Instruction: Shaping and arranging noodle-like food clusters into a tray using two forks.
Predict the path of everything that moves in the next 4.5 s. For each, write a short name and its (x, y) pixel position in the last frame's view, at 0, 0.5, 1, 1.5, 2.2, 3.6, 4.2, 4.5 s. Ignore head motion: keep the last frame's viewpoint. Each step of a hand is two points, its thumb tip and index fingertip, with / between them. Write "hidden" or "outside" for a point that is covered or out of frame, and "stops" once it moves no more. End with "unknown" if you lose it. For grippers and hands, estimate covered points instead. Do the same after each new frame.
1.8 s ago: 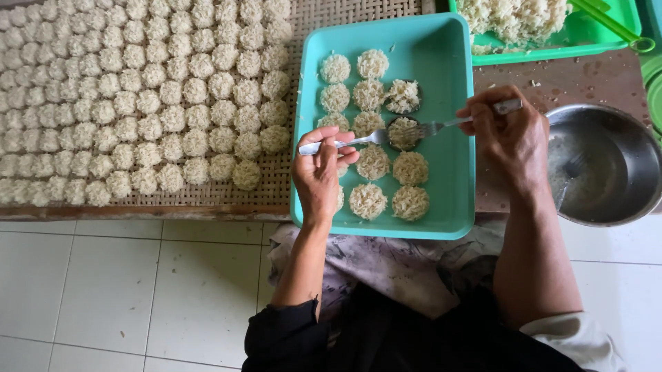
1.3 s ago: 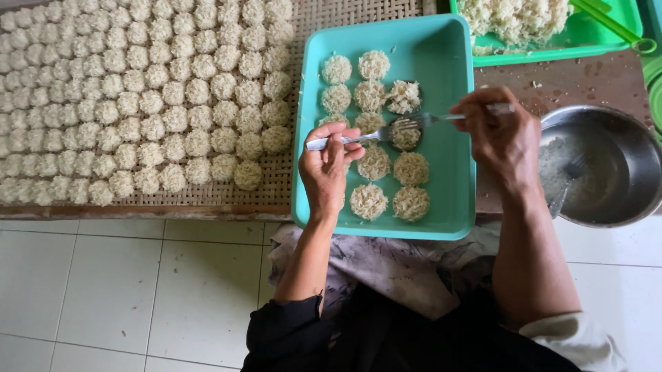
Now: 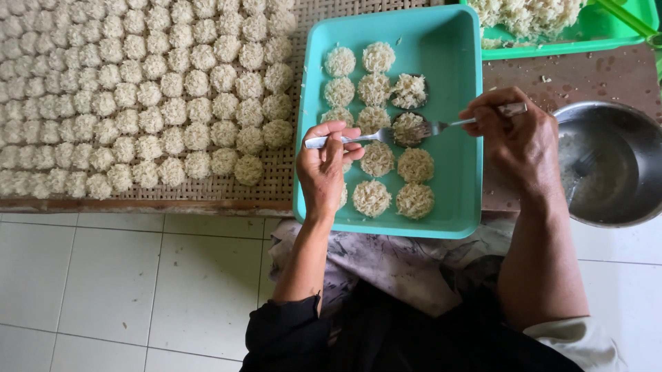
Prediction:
silver metal fork: (350, 138) (352, 139) (353, 135) (356, 134) (356, 128) (362, 125) (346, 125) (350, 129)
silver metal fork: (468, 121) (457, 121) (478, 121) (467, 126) (464, 109) (447, 118) (460, 115) (454, 113)
left hand: (340, 135)/(342, 124) (341, 135)/(344, 124) (344, 131)/(345, 120) (346, 131)/(348, 119) (347, 125)/(348, 110) (349, 122)/(358, 112) (335, 123)/(336, 111) (340, 127)/(340, 113)
right hand: (483, 115)/(477, 110) (475, 113)/(471, 107) (492, 114)/(484, 113) (485, 119)/(480, 116) (472, 111)/(476, 105) (462, 107)/(456, 111) (480, 105)/(477, 101) (471, 101)/(473, 98)

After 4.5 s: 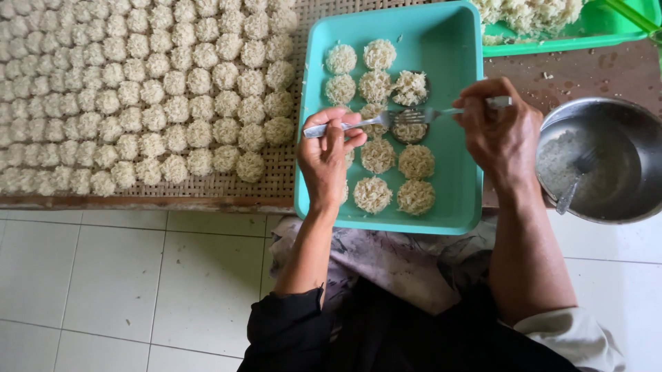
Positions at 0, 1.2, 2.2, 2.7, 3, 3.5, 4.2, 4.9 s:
silver metal fork: (350, 125) (363, 121) (389, 74) (385, 75) (401, 62) (400, 58) (374, 49) (378, 59)
silver metal fork: (453, 111) (469, 106) (468, 77) (487, 70) (489, 71) (486, 67) (486, 55) (476, 56)
left hand: (340, 123)/(340, 110) (356, 115)/(359, 104) (378, 64)/(394, 57) (376, 70)/(392, 66) (393, 57)/(407, 57) (387, 53)/(404, 53) (358, 44)/(374, 38) (362, 56)/(377, 53)
right hand: (470, 98)/(471, 95) (476, 101)/(478, 98) (473, 73)/(467, 71) (492, 62)/(488, 63) (489, 66)/(485, 65) (489, 65)/(486, 63) (491, 52)/(488, 49) (484, 55)/(477, 51)

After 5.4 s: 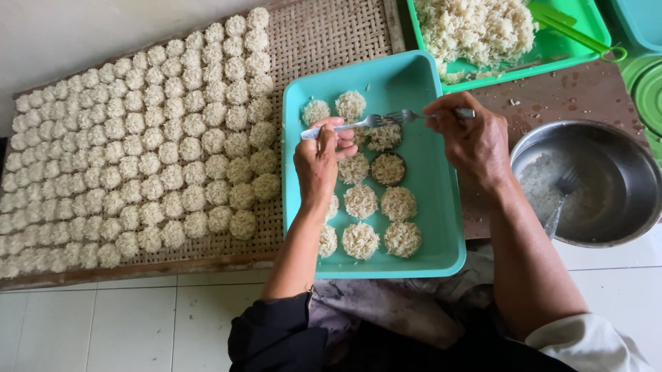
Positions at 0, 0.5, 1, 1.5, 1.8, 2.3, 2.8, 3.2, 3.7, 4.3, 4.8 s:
silver metal fork: (344, 127) (343, 126) (332, 124) (338, 127) (340, 126) (328, 125) (338, 128) (319, 125) (334, 128) stops
silver metal fork: (430, 116) (432, 115) (427, 114) (427, 112) (428, 114) (420, 111) (424, 117) (412, 120) (424, 117) (441, 113) (432, 111)
left hand: (329, 125)/(344, 120) (328, 124)/(343, 118) (316, 122)/(329, 116) (324, 125)/(337, 121) (325, 127)/(340, 120) (311, 123)/(325, 117) (325, 128)/(338, 122) (302, 125)/(316, 116) (319, 128)/(332, 122) (322, 127)/(337, 121) (318, 128)/(332, 120)
right hand: (437, 114)/(429, 112) (440, 111)/(430, 110) (436, 111)/(426, 107) (435, 111)/(425, 109) (435, 109)/(423, 106) (428, 107)/(416, 105) (437, 110)/(425, 109) (420, 111)/(407, 113) (437, 108)/(427, 108) (455, 107)/(442, 105) (444, 102)/(433, 102)

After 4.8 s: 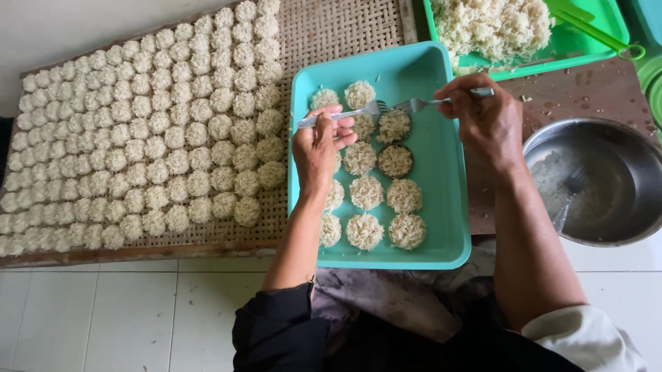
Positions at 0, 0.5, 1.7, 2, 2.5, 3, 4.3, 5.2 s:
silver metal fork: (342, 115) (343, 118) (331, 116) (323, 119) (319, 125) (316, 129) (336, 136) (336, 136)
silver metal fork: (442, 100) (438, 99) (429, 106) (418, 107) (422, 101) (421, 112) (436, 113) (422, 118)
left hand: (325, 115)/(340, 107) (328, 117)/(343, 112) (317, 114)/(331, 106) (305, 120)/(320, 111) (300, 126)/(315, 117) (302, 129)/(315, 121) (326, 134)/(338, 128) (326, 134)/(339, 127)
right hand: (455, 92)/(443, 92) (451, 89)/(439, 90) (440, 101)/(429, 101) (426, 103)/(418, 103) (429, 97)/(419, 99) (429, 110)/(422, 106) (450, 103)/(445, 101) (439, 111)/(428, 112)

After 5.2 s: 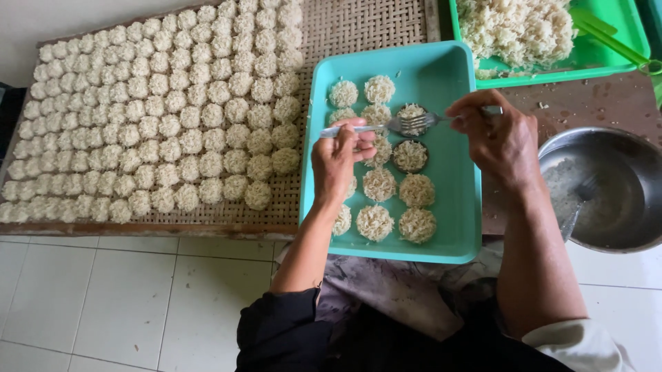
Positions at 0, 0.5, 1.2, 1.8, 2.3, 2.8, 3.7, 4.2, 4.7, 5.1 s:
silver metal fork: (361, 128) (355, 127) (365, 131) (373, 129) (366, 121) (366, 118) (352, 114) (352, 120) (359, 123) (360, 125)
silver metal fork: (451, 117) (452, 120) (474, 116) (482, 117) (481, 113) (472, 108) (447, 104) (452, 105) (462, 110) (469, 110)
left hand: (352, 125)/(365, 120) (344, 126)/(357, 118) (355, 129)/(367, 123) (361, 126)/(373, 120) (353, 118)/(365, 112) (353, 117)/(364, 110) (336, 117)/(349, 104) (339, 117)/(350, 110) (349, 121)/(361, 114) (351, 124)/(361, 117)
right hand: (470, 112)/(458, 112) (460, 122)/(455, 117) (482, 108)/(477, 107) (495, 106)/(490, 101) (496, 98)/(491, 99) (488, 98)/(487, 98) (456, 89)/(458, 91) (470, 91)/(463, 97) (483, 100)/(473, 102) (480, 99)/(477, 101)

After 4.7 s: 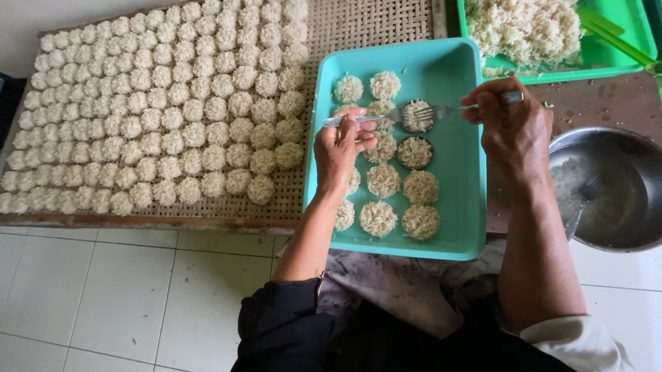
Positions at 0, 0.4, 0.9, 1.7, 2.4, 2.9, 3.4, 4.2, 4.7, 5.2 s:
silver metal fork: (465, 107) (473, 108) (479, 94) (443, 101) (456, 109) (452, 114) (444, 106) (469, 109) (467, 103) (460, 107)
left hand: (353, 117)/(365, 111) (355, 120)/(365, 113) (347, 112)/(360, 104) (342, 111)/(353, 104) (345, 117)/(356, 110) (352, 123)/(364, 116) (335, 118)/(348, 108) (355, 123)/(366, 115) (359, 118)/(370, 112) (352, 126)/(364, 116)
right hand: (487, 97)/(477, 100) (484, 97)/(481, 99) (498, 77)/(491, 83) (451, 93)/(442, 96) (472, 99)/(463, 103) (462, 106)/(460, 106) (449, 98)/(441, 102) (484, 99)/(478, 101) (475, 93)/(474, 99) (474, 102)/(469, 104)

